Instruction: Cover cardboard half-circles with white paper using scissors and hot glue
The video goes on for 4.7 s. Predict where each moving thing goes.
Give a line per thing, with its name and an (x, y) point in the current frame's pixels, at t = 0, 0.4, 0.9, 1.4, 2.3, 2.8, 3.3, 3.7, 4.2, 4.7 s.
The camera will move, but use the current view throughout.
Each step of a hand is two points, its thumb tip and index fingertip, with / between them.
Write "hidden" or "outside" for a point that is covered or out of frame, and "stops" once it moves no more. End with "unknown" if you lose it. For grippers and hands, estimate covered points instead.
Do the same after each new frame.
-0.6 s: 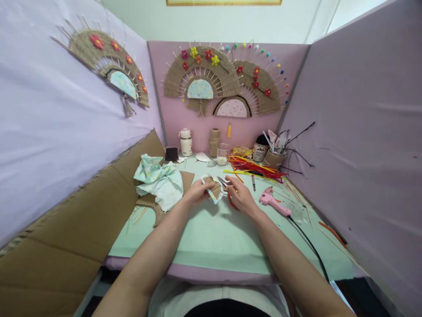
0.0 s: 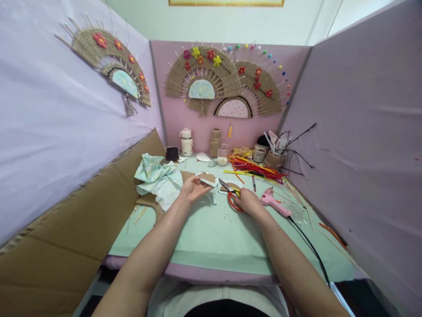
cardboard half-circle with pale covering: (207, 181) (206, 169) (198, 172) (205, 173) (206, 175) (207, 175) (206, 175) (207, 174) (209, 176) (207, 177)
scissors with red and yellow handles: (231, 193) (229, 184) (231, 181) (224, 184) (228, 184) stops
left hand: (202, 179)/(206, 171) (200, 169)/(208, 164) (190, 166)/(202, 161) (198, 167)/(206, 164) (203, 169)/(208, 166) (203, 169)/(208, 166) (202, 168)/(208, 166) (204, 168)/(209, 165) (206, 170)/(212, 166) (202, 169)/(207, 164)
right hand: (235, 197)/(237, 197) (228, 187)/(230, 188) (226, 186)/(229, 185) (223, 190)/(225, 188) (222, 191)/(223, 192) unknown

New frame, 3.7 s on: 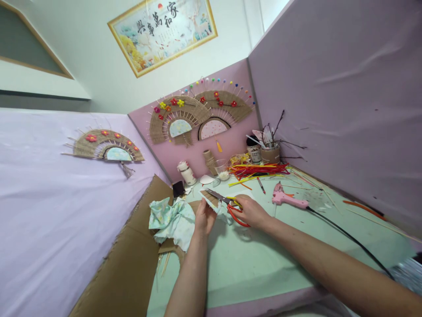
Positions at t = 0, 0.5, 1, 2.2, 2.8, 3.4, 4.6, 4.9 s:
cardboard half-circle with pale covering: (210, 199) (212, 200) (211, 202) (211, 206) (210, 206) (209, 206) (215, 207) (215, 208)
scissors with red and yellow handles: (228, 203) (228, 202) (229, 202) (229, 203) (229, 203) (230, 203) (239, 199) (246, 202)
right hand: (230, 208)/(233, 207) (230, 206)/(233, 207) (230, 206)/(234, 208) (228, 206)/(234, 210) (228, 206)/(234, 210) (228, 206)/(235, 212) (243, 200)/(244, 197) (262, 188)/(264, 182)

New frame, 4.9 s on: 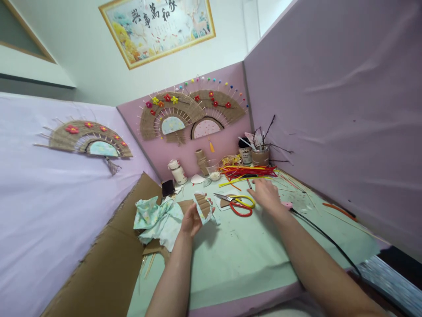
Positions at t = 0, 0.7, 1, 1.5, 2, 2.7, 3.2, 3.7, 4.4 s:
cardboard half-circle with pale covering: (204, 208) (200, 201) (204, 203) stops
pink hot glue gun: (287, 205) (260, 187) (238, 186) (197, 206) (196, 217) (196, 218) (199, 216) (202, 214) (205, 211)
left hand: (198, 202)/(203, 195) (193, 198)/(198, 191) (205, 202)/(204, 197) (210, 202)/(206, 196) (213, 204)/(209, 198) stops
right hand: (250, 189)/(253, 184) (263, 189)/(267, 188) (245, 187)/(248, 186) (218, 202)/(218, 204) (216, 212)/(217, 214) (216, 213)/(212, 207) (216, 212)/(214, 209) (216, 210)/(213, 205) (218, 208)/(213, 200)

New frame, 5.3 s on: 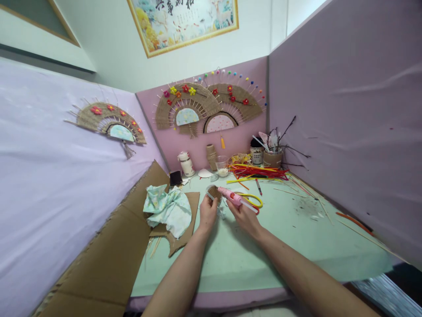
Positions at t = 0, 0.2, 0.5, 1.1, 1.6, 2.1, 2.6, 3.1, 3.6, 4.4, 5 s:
cardboard half-circle with pale covering: (213, 194) (213, 194) (213, 194) (217, 197) (222, 201) (227, 203) (227, 202) (226, 206) (222, 207) (227, 210) (228, 213)
pink hot glue gun: (231, 196) (231, 197) (232, 197) (273, 192) (281, 207) stops
left hand: (219, 197)/(216, 191) (219, 197)/(216, 191) (218, 197)/(215, 191) (221, 196)/(218, 193) (226, 200)/(225, 195) (229, 204)/(230, 197) (229, 204)/(230, 198) (225, 205)/(228, 201) (224, 206)/(221, 206) (227, 210)/(230, 204) (229, 211)/(232, 208)
right hand: (228, 201)/(226, 196) (228, 201)/(227, 199) (228, 201)/(226, 198) (273, 195)/(278, 195) (238, 192)/(232, 185) (223, 206)/(219, 193) (225, 203)/(220, 189) (226, 210)/(220, 190) (224, 210)/(220, 193) (231, 194)/(220, 203) (229, 206)/(218, 194)

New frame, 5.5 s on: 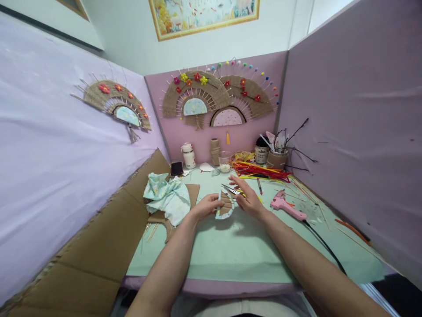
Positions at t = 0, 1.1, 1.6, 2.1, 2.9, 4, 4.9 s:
cardboard half-circle with pale covering: (225, 206) (227, 204) (228, 205) (228, 211) (228, 210) (225, 201) (221, 197)
left hand: (227, 204)/(229, 201) (230, 202)/(229, 199) (231, 202)/(231, 199) (233, 209)/(231, 210) (232, 206)/(231, 208) (222, 193)/(222, 193) (217, 187)/(213, 186)
right hand: (235, 193)/(229, 176) (233, 184)/(230, 197) (234, 183)/(229, 194) (227, 194)/(229, 200) (229, 189)/(228, 198) (224, 195)/(227, 200) (229, 189)/(225, 191)

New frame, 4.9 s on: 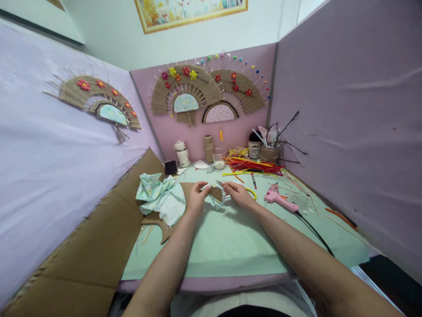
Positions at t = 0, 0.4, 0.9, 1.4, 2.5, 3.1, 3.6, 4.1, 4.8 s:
left hand: (211, 185)/(208, 183) (214, 188)/(213, 189) (219, 191)/(217, 194) (215, 186)/(214, 190) (213, 185)/(217, 187) (221, 193)/(222, 189) (222, 194)/(223, 191) unknown
right hand: (223, 186)/(219, 188) (222, 193)/(223, 197) (221, 190)/(224, 197) (222, 190)/(226, 197) (219, 190)/(221, 195) (225, 184)/(225, 183) (225, 185)/(224, 183) (247, 174)/(246, 173) (240, 194)/(241, 194)

